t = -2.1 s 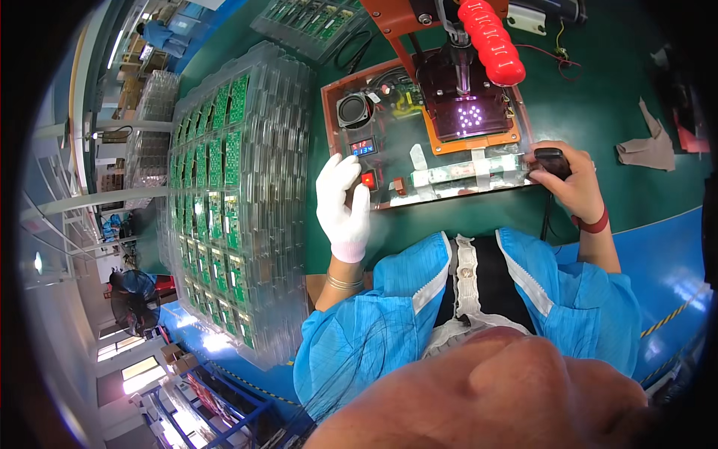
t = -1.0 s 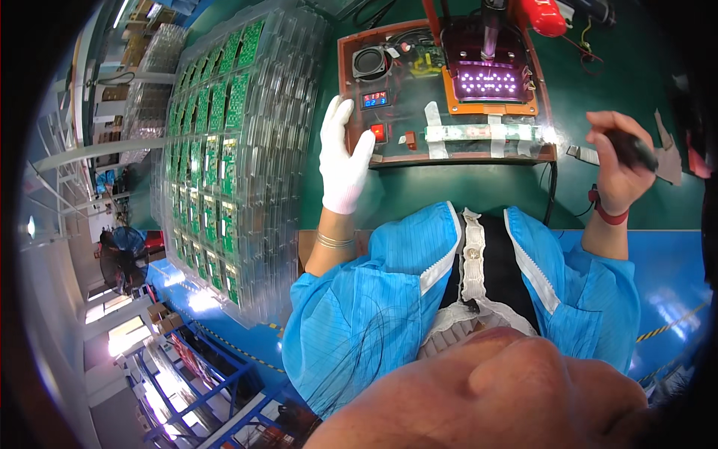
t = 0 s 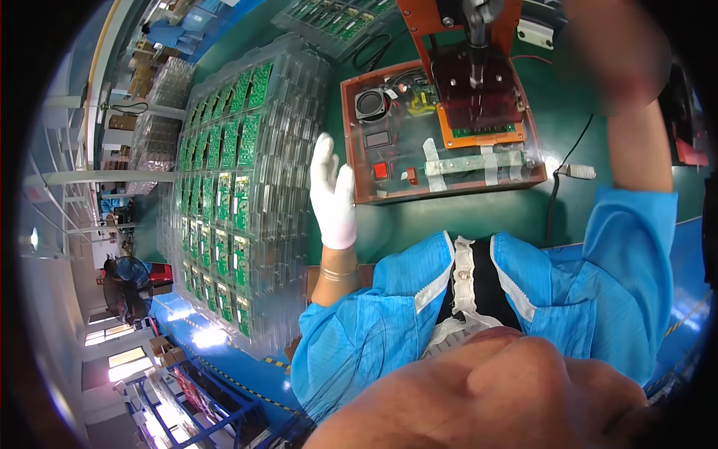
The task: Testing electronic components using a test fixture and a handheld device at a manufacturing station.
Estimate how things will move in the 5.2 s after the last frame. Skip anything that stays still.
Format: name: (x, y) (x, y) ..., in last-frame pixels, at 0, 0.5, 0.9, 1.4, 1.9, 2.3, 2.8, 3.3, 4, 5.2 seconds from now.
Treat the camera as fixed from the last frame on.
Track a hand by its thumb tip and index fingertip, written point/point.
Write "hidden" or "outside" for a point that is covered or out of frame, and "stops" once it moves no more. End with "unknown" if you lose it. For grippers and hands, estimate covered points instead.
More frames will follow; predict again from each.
black remote control: hidden hidden hidden hidden hidden hidden hidden (590, 120) (558, 445) (307, 427)
green circuit board: (482, 128) (485, 124) (396, 136) (271, 170) (162, 256) (182, 257) (171, 245) hidden hidden hidden
left hand: (353, 168)/(335, 137) (466, 158)/(471, 132) (435, 135)/(454, 116) (252, 193)/(259, 171) (160, 269)/(155, 259) (176, 268)/(174, 261) (169, 257)/(168, 249) (163, 210)/(177, 205) (156, 230)/(180, 213) (256, 317)/(264, 306)

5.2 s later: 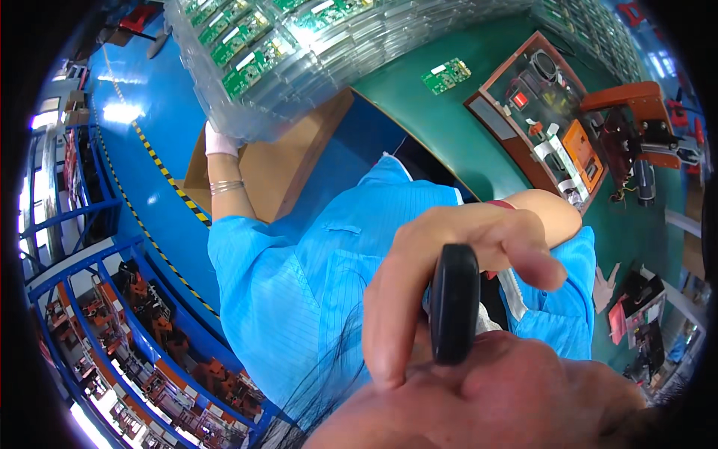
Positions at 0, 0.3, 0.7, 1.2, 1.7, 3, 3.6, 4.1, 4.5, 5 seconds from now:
black remote control: (454, 303) (380, 204) (402, 117) (366, 121) (354, 103) (595, 282) (603, 235) (600, 257) stops
left hand: (216, 93)/(231, 90) (227, 92)/(240, 86) (219, 91)/(235, 87) (222, 89)/(228, 83) (236, 96)/(228, 82) (303, 173)/(297, 172) (426, 108)/(427, 84) outside outside outside
right hand: (570, 224)/(339, 310) (460, 170)/(336, 256) (390, 119)/(385, 119) (377, 124)/(363, 105) (355, 112)/(348, 93) (603, 273)/(606, 266) (607, 227)/(608, 224) (601, 247)/(605, 251) (600, 252)/(602, 257) (602, 248)/(604, 249)

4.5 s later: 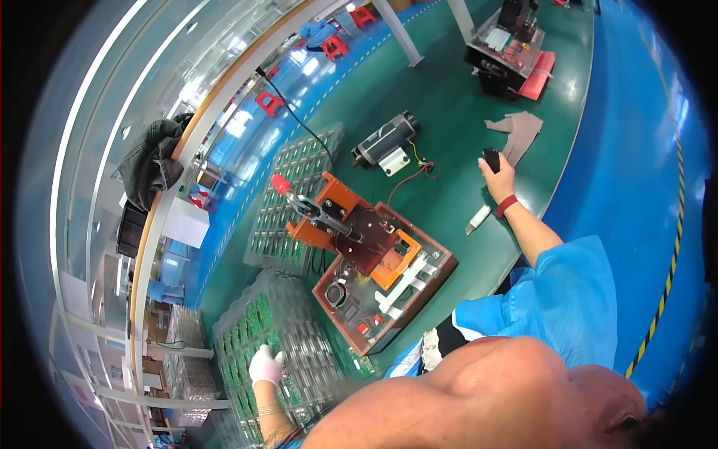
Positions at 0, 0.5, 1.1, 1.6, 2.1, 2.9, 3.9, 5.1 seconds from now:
black remote control: (491, 159) (485, 164) (492, 165) (504, 153) (504, 154) (506, 153) hidden (451, 231)
green circuit board: (273, 342) (259, 341) (322, 332) (355, 314) (393, 258) (395, 252) (385, 262) (385, 262)
left hand: (281, 356)/(268, 352) (253, 358)/(249, 346) (331, 347)/(313, 334) (367, 334)/(351, 314) (399, 276)/(390, 257) (401, 278)/(396, 260) (362, 331)/(351, 319) (356, 326)/(343, 312)

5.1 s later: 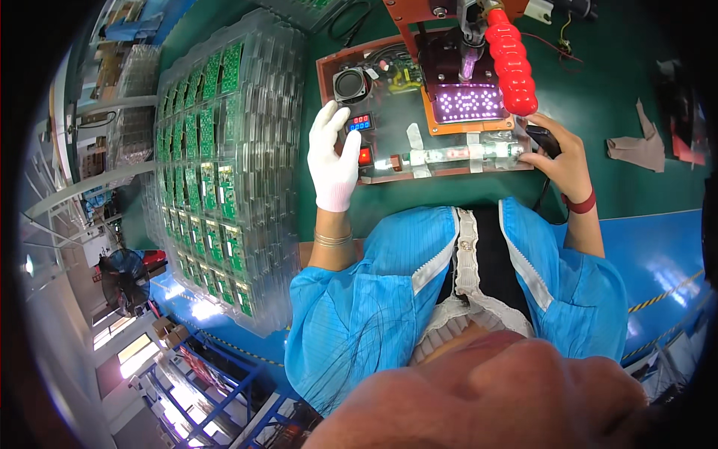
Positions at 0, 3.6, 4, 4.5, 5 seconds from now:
black remote control: (544, 140) hidden (555, 115) (564, 134) (567, 96)

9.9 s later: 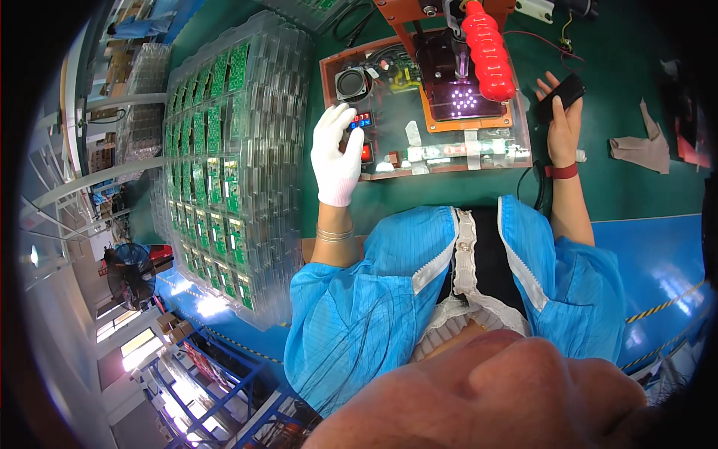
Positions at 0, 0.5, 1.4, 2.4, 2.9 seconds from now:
black remote control: (560, 98) (569, 107) (485, 184) (489, 183) (501, 174)
left hand: (355, 135)/(353, 112) (358, 135)/(353, 117) (427, 166)/(429, 149) (428, 165)/(432, 149) (420, 169)/(419, 151)
right hand: (555, 95)/(561, 76) (572, 99)/(567, 82) (488, 183)/(480, 159) (491, 184)/(483, 161) (498, 182)/(496, 155)

